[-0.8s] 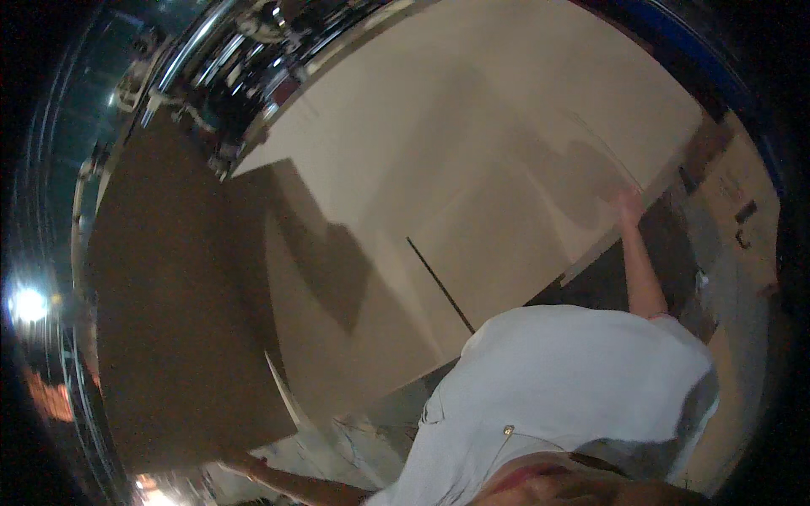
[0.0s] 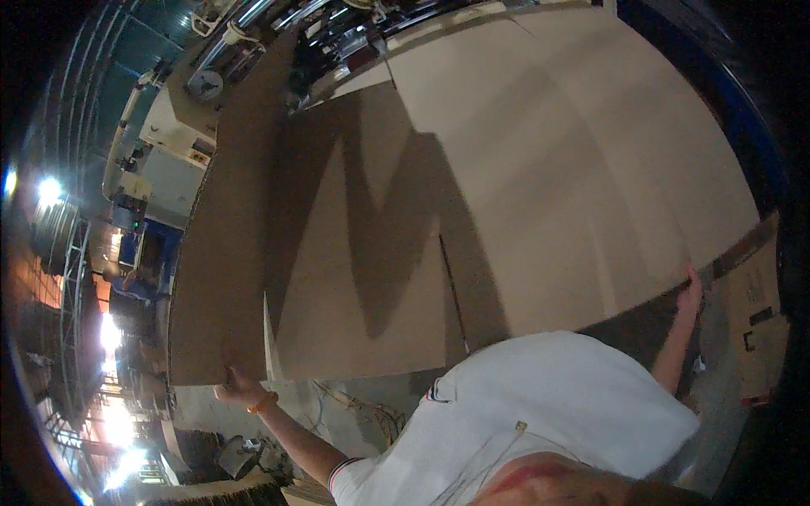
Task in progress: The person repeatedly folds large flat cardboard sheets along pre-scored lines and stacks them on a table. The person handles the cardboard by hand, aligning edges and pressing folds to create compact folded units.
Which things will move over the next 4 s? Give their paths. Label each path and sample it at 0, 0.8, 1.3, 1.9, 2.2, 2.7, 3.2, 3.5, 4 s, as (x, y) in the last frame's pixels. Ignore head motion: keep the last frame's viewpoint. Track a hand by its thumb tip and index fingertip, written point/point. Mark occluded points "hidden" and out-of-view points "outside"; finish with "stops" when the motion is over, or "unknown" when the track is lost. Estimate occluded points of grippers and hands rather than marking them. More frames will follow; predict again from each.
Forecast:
large scored brown cardboard sheet: (424, 196) (485, 172) (462, 150) (453, 141) (451, 132) (426, 87) (436, 98) (429, 78) (408, 47)
left hand: (225, 358)/(220, 351) (262, 295)/(261, 293) (287, 275)/(281, 266) (457, 286)/(465, 265) (451, 283)/(459, 257) (413, 193)/(415, 175) (404, 238)/(385, 222) (389, 200)/(376, 187) (356, 139)/(358, 123)
right hand: (688, 262)/(685, 255) (715, 285)/(717, 276) (672, 201)/(675, 178) (588, 250)/(569, 231) (592, 235)/(578, 219) (564, 133)/(545, 121) (555, 186)/(567, 151) (554, 147)/(561, 114) (518, 71)/(512, 56)

